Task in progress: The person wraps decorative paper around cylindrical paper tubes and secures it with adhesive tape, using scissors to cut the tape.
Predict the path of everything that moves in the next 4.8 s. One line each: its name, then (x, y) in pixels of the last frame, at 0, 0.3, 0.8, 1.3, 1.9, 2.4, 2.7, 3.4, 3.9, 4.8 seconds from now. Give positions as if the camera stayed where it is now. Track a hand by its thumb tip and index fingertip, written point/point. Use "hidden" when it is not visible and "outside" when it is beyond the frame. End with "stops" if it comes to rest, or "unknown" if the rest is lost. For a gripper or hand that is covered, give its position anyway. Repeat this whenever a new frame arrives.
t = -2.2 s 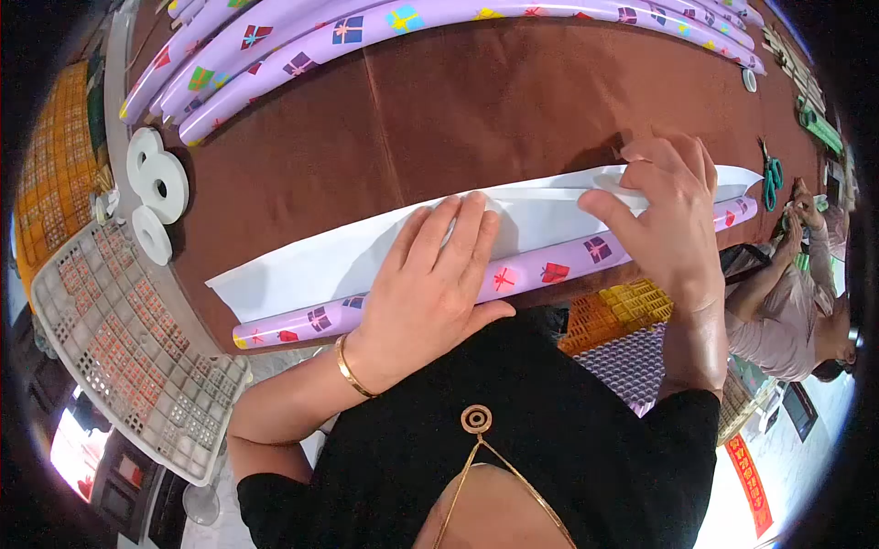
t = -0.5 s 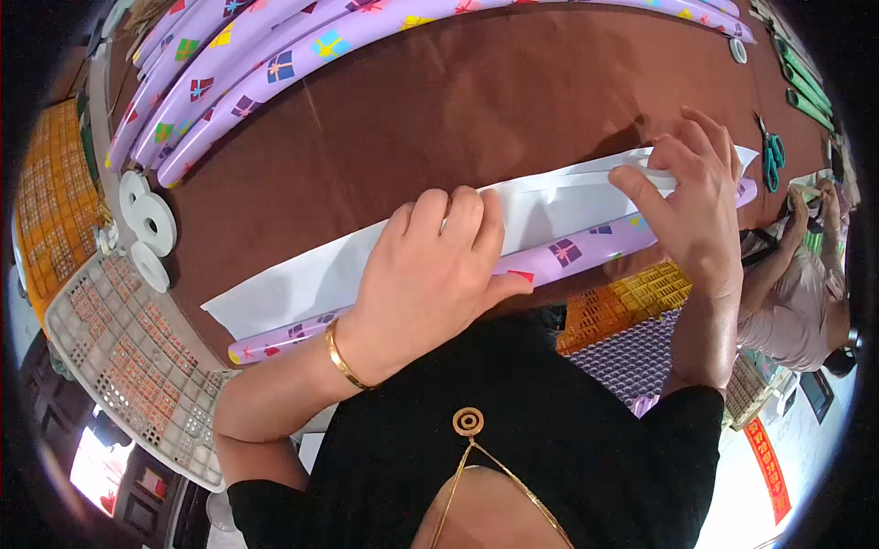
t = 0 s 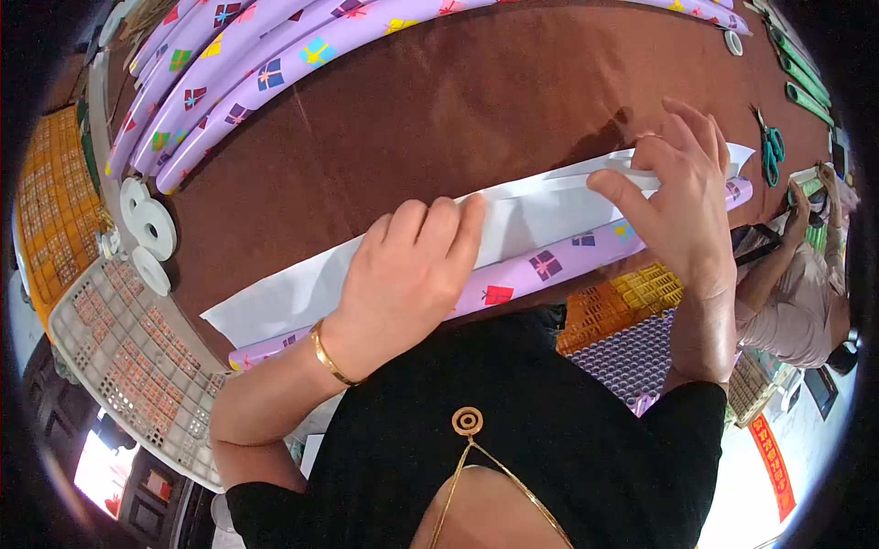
white double-sided tape roll: (632, 174) (644, 180) (670, 172) (688, 173) (689, 169) (689, 167) (698, 171) (691, 165) (680, 163) (669, 161)
left hand: (444, 253)/(473, 203) (427, 258)/(455, 208) (437, 257)/(469, 212) (436, 256)/(467, 210) (449, 247)/(472, 206) (447, 259)/(493, 218) (456, 257)/(487, 217) (458, 253)/(483, 216) (451, 255)/(488, 212) (453, 252)/(494, 209)
right hand: (604, 180)/(647, 166) (617, 182)/(658, 169) (653, 181)/(691, 171) (671, 179)/(706, 174) (668, 176)/(701, 164) (669, 171)/(704, 164) (677, 176)/(717, 169) (672, 166)/(708, 162) (668, 166)/(700, 162) (651, 157)/(685, 152)

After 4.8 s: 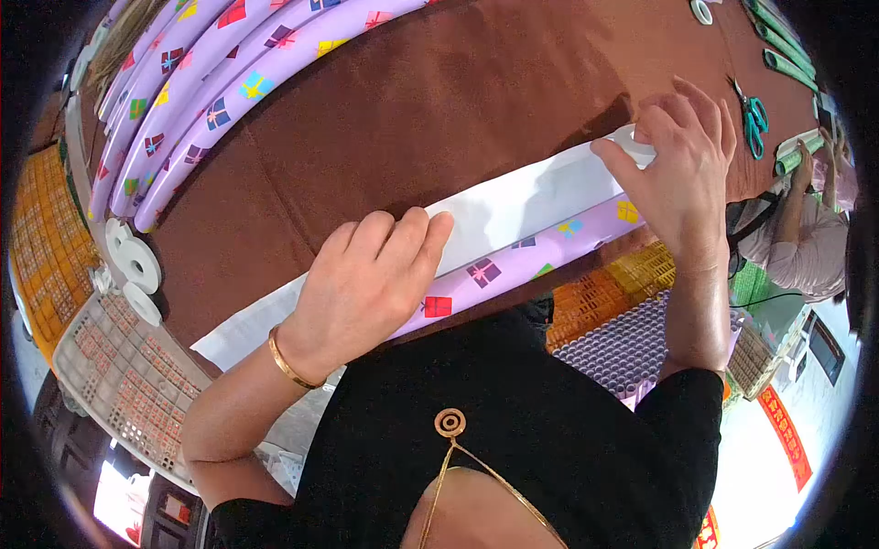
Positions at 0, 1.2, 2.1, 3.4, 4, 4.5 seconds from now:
purple gift-print paper roll with loose white flap: (456, 285) (449, 305) (474, 290) (484, 284) (479, 300) (488, 294)
white double-sided tape roll: (632, 144) (627, 159) (656, 151) (660, 137) (660, 150) (689, 145)
left hand: (406, 265)/(442, 218) (451, 285)/(470, 217) (496, 261)/(539, 203) (522, 247)/(565, 188) (504, 272)/(548, 200) (540, 215)/(559, 194)
right hand: (612, 142)/(650, 132) (591, 177)/(637, 158) (636, 167)/(672, 149) (649, 141)/(681, 133) (650, 171)/(673, 153) (680, 144)/(698, 124)

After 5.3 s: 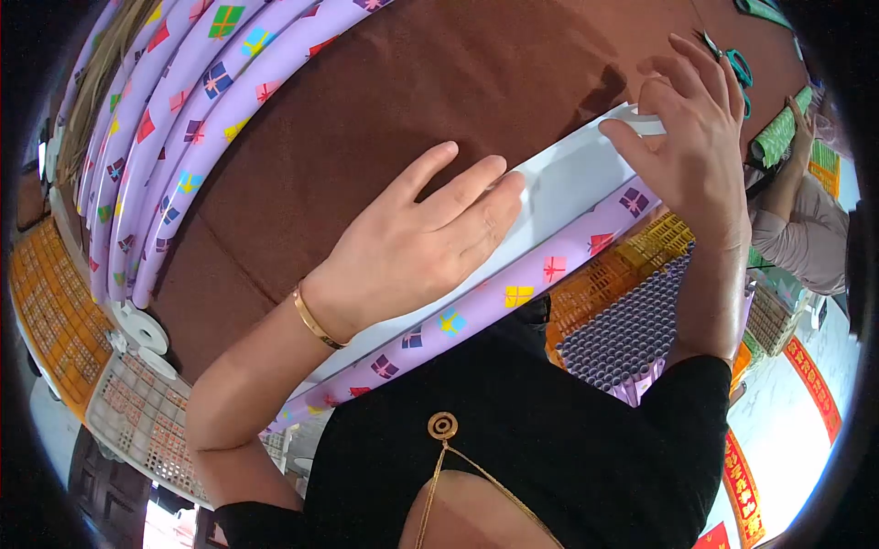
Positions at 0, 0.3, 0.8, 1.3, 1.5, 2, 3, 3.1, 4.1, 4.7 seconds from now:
purple gift-print paper roll with loose white flap: (423, 336) (424, 334) (436, 327) (442, 324) (443, 323) (446, 321) (434, 319) (410, 335) (375, 344) (363, 352)
white double-sided tape roll: (637, 121) (634, 120) (643, 121) (679, 98) (672, 99) (667, 100) (653, 102) (653, 107) (684, 99) (684, 99)
left hand: (476, 235)/(504, 203) (505, 219)/(532, 184) (537, 187)/(564, 151) (535, 187)/(563, 152) (537, 184)/(564, 147) (538, 178)/(566, 138) (399, 378)/(378, 331) (368, 394)/(332, 359) (349, 395)/(307, 375) (349, 397)/(306, 378)
right hand: (623, 123)/(655, 110) (621, 121)/(653, 108) (630, 123)/(655, 105) (674, 103)/(699, 95) (669, 103)/(693, 94) (658, 99)/(686, 92) (618, 112)/(671, 50) (642, 113)/(683, 67) (420, 323)/(397, 306) (379, 352)/(348, 342)

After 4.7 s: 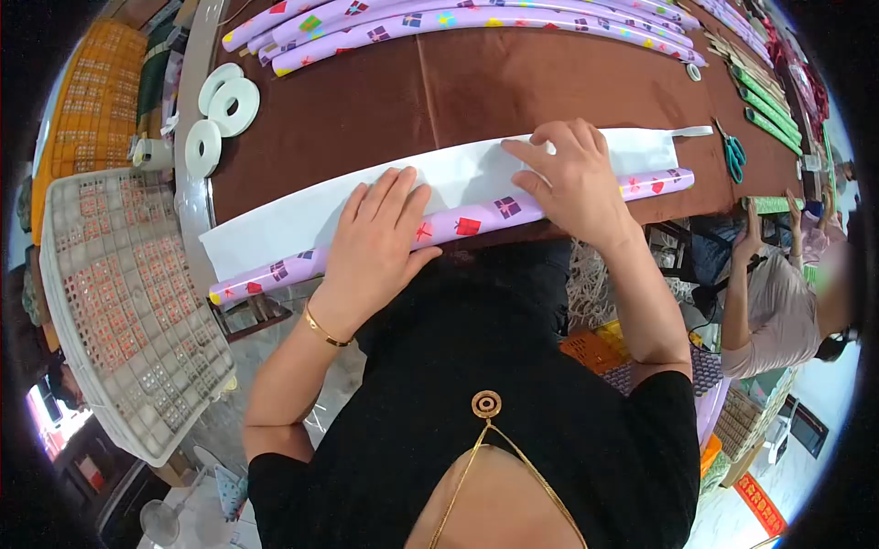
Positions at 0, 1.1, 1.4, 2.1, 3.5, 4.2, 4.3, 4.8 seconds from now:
purple gift-print paper roll with loose white flap: (460, 220) (437, 226) (440, 227) (552, 191) (619, 182) stops
white double-sided tape roll: (696, 130) (696, 130) (696, 130) (696, 130) (687, 114) (686, 113) stops
teal-handled scissors: (731, 151) (731, 151) (731, 151) (724, 142) (691, 198) (687, 185) (686, 183) (686, 178)
left hand: (429, 252)/(423, 188) (363, 263)/(320, 205) (345, 276)/(316, 218) (528, 237)/(550, 184) (694, 127)/(686, 122) (700, 127)/(694, 124) stops
right hand: (525, 172)/(515, 145) (488, 180)/(477, 157) (507, 221)/(500, 169) (738, 159)/(744, 145) (705, 221)/(716, 220) (700, 201)/(707, 206) (698, 199)/(707, 206) (699, 194)/(703, 197)

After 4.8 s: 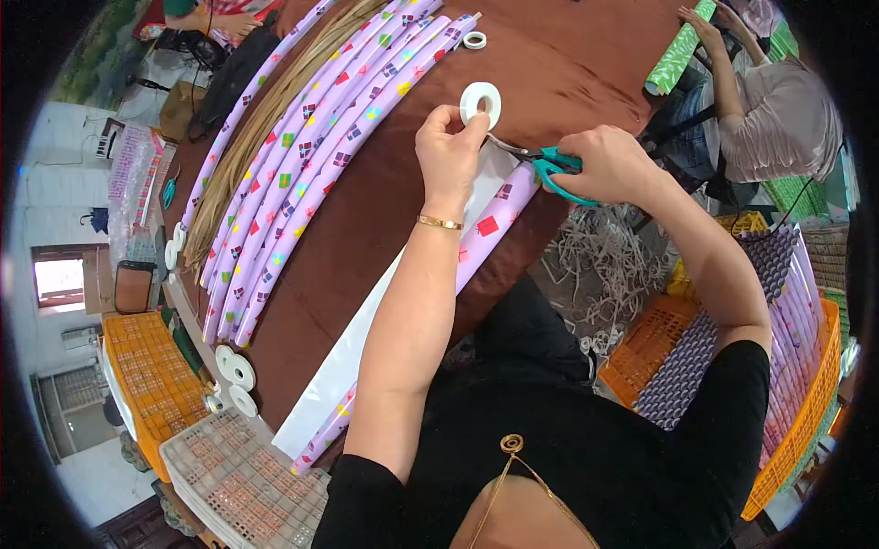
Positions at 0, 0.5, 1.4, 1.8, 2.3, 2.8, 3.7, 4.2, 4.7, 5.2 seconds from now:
purple gift-print paper roll with loose white flap: (467, 258) (467, 258) (462, 268) (373, 375) (391, 342) (373, 350) (390, 339) (381, 349) (380, 360) (378, 364)
white double-sided tape roll: (479, 104) (480, 103) (442, 96) (436, 100) stops
teal-handled scissors: (545, 163) (547, 163) (564, 69) (564, 69) (564, 69) (564, 69) (571, 50) (558, 29) (374, 345) (364, 361)
left hand: (483, 114)/(479, 119) (487, 111)/(481, 115) (447, 96)/(431, 81) (423, 343)/(396, 314) (346, 417)/(315, 406) (379, 378)/(336, 356) (367, 391)/(337, 374) (373, 396)/(340, 378) (380, 385)/(354, 371) (378, 383)/(355, 369)
right hand: (555, 178)/(575, 163) (556, 177)/(576, 166) (478, 224)/(480, 210) (492, 248)/(470, 214) (562, 138)/(531, 116) (370, 314)/(352, 305) (574, 50)/(608, 43) (560, 35)/(591, 29) (391, 350)/(398, 323) (377, 370)/(398, 344)

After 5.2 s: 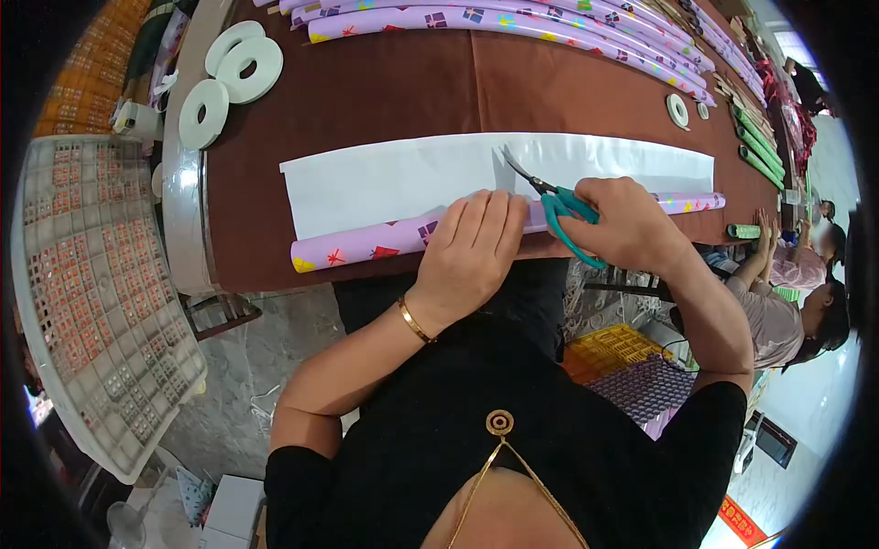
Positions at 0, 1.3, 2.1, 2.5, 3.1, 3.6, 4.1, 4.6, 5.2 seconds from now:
purple gift-print paper roll with loose white flap: (533, 214) (530, 214) (535, 212) (534, 212) (542, 204) (486, 219) (451, 229) stops
teal-handled scissors: (555, 200) (545, 194) (573, 181) (602, 169) (592, 133) (513, 195) (470, 208) (466, 201) (461, 195)
left hand: (507, 232)/(516, 197) (508, 229)/(516, 196) (509, 228)/(514, 197) (508, 225)/(511, 198) (538, 229)/(528, 147) (423, 261)/(397, 200) (420, 250)/(393, 206) stops
right hand: (561, 222)/(596, 217) (548, 221)/(584, 216) (583, 172)/(581, 216) (628, 145)/(613, 196) (615, 125)/(586, 163) (528, 221)/(544, 211) (492, 230)/(529, 220) (482, 228)/(514, 220) (484, 229)/(491, 215)

